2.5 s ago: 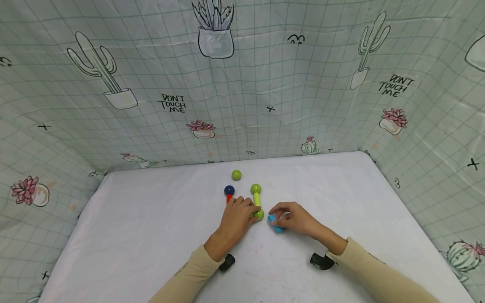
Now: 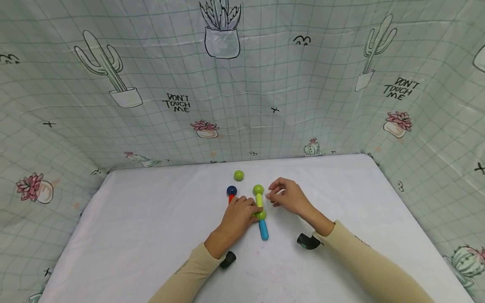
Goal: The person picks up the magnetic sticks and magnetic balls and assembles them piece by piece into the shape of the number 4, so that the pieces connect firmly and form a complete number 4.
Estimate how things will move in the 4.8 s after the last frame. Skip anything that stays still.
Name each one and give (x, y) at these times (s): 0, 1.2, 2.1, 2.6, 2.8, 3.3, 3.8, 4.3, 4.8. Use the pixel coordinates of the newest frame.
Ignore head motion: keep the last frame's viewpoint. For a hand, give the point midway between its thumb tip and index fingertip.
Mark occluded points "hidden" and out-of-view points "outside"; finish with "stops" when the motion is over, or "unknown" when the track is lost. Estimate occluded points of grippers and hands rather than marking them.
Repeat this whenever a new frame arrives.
green magnetic ball: (239, 175) (239, 175) (241, 175) (258, 173) (265, 181) (279, 211) (277, 236) (272, 247) (270, 246)
right hand: (270, 192) (243, 169) (242, 174) (257, 174) (265, 180) (278, 209) (276, 235) (273, 244) (271, 243)

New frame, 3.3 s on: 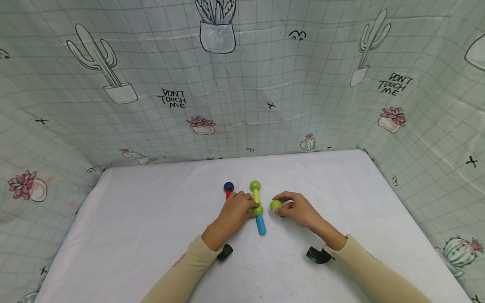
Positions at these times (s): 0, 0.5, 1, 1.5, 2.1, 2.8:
green magnetic ball: (276, 206) (274, 232) (269, 242) (267, 241) stops
right hand: (275, 205) (273, 230) (270, 239) (268, 238) (266, 237) (281, 213)

